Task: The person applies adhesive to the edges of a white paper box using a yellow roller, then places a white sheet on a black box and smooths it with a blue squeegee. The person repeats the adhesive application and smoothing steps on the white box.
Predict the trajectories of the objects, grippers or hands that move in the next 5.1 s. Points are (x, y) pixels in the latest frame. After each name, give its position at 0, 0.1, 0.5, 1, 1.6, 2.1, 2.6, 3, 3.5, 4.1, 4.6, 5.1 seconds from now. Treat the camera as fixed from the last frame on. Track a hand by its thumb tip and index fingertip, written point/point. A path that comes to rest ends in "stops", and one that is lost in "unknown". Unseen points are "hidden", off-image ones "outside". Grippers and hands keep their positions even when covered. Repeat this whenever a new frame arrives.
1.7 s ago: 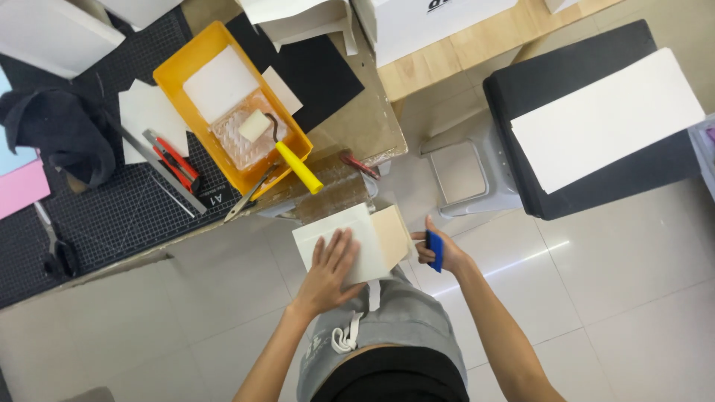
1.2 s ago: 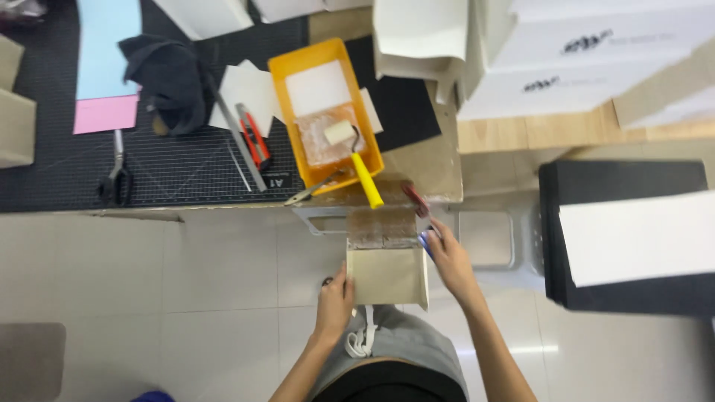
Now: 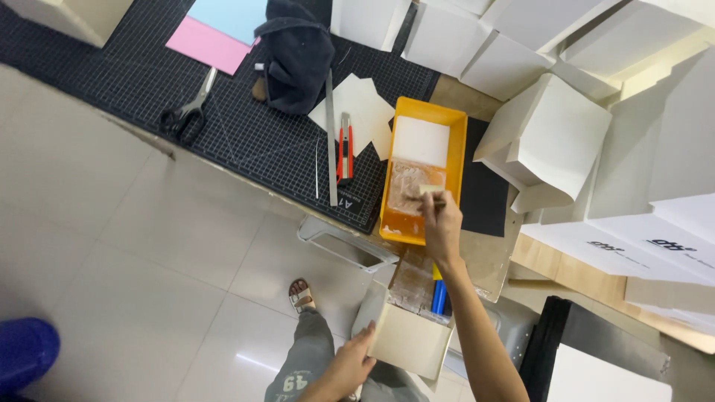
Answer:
white paper box: (409, 341) (412, 342) (415, 349) (408, 363) (409, 363) (406, 348) (406, 347) (404, 345) (407, 343) (421, 347) (420, 334) (414, 338)
blue squeegee: (441, 297) (441, 297) (441, 297) (441, 297) (441, 297) (441, 297) (441, 297) (441, 297) (441, 297) (441, 297) (446, 298) (426, 294)
small wooden glue brush: (427, 200) (424, 199) (466, 285) (413, 331) (409, 337) (494, 330) (484, 361) (468, 359) (484, 334) (427, 238) (399, 231) (399, 231)
left hand: (374, 362)/(373, 323) (379, 360)/(373, 325) (372, 354)/(367, 335) (365, 368)/(348, 334) (345, 363)/(346, 334) (450, 388)/(450, 359) (437, 386)/(438, 360) (409, 375)/(424, 353) (408, 375)/(424, 352) (409, 365)/(399, 326) (399, 353)/(388, 297) (380, 317)/(379, 311)
right hand: (425, 194)/(425, 200) (424, 192)/(424, 199) (427, 285)/(426, 284) (407, 341)/(404, 338) (400, 345)/(402, 354) (476, 326)/(467, 326) (472, 359)/(470, 357) (457, 368)/(455, 365) (470, 344)/(471, 344) (435, 251)/(438, 243) (443, 284)/(460, 274) (435, 308)/(437, 296)

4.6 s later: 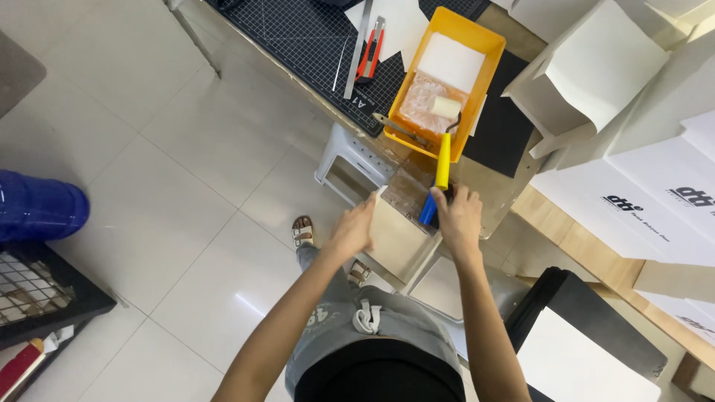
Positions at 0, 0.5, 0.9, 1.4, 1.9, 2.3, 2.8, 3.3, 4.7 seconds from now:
blue squeegee: (431, 208) (414, 206) (375, 192) (366, 202) (371, 199) (407, 202) (407, 200) (345, 229) (358, 224)
left hand: (371, 249)/(375, 196) (361, 209)/(362, 206) (365, 215)/(360, 219) (357, 226)/(355, 227) (337, 244)/(331, 253) (380, 198)/(377, 200) (385, 181)/(383, 186) (371, 256)/(324, 213) (369, 239)/(344, 198)
right hand: (431, 190)/(453, 190) (419, 222)/(424, 210) (385, 205)/(377, 183) (375, 215)/(369, 194) (377, 211)/(376, 190) (404, 206)/(422, 191) (403, 204)/(427, 186) (366, 232)/(358, 224) (380, 227)/(370, 216)

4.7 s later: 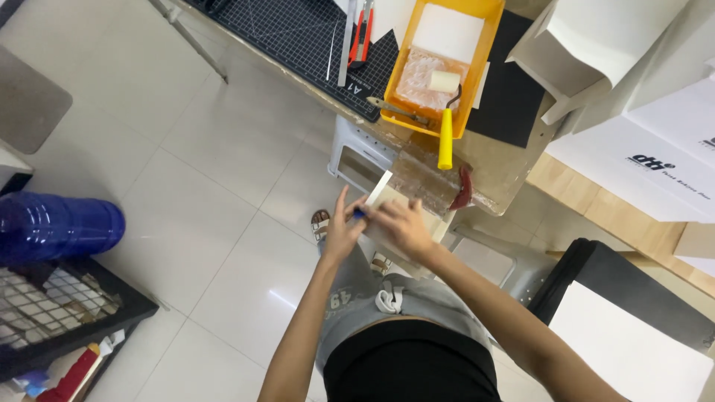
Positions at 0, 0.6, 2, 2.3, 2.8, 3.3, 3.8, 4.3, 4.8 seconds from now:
blue squeegee: (360, 212) (402, 186) (367, 205) (373, 198) (394, 187) (441, 192) (451, 221) (448, 231) (418, 265)
left hand: (373, 225)/(345, 187) (383, 190)/(347, 159) (378, 245)/(332, 201) (376, 245)/(332, 201) (376, 246)/(333, 199) (424, 262)/(424, 229) (433, 255)/(427, 198) (416, 248)/(433, 206) (397, 261)/(429, 214)
right hand: (383, 213)/(371, 202) (403, 194)/(399, 172) (375, 217)/(367, 209) (380, 214)/(375, 202) (395, 200)/(391, 189) (441, 200)/(452, 177) (446, 226)/(466, 206) (441, 230)/(456, 215) (414, 263)/(434, 247)

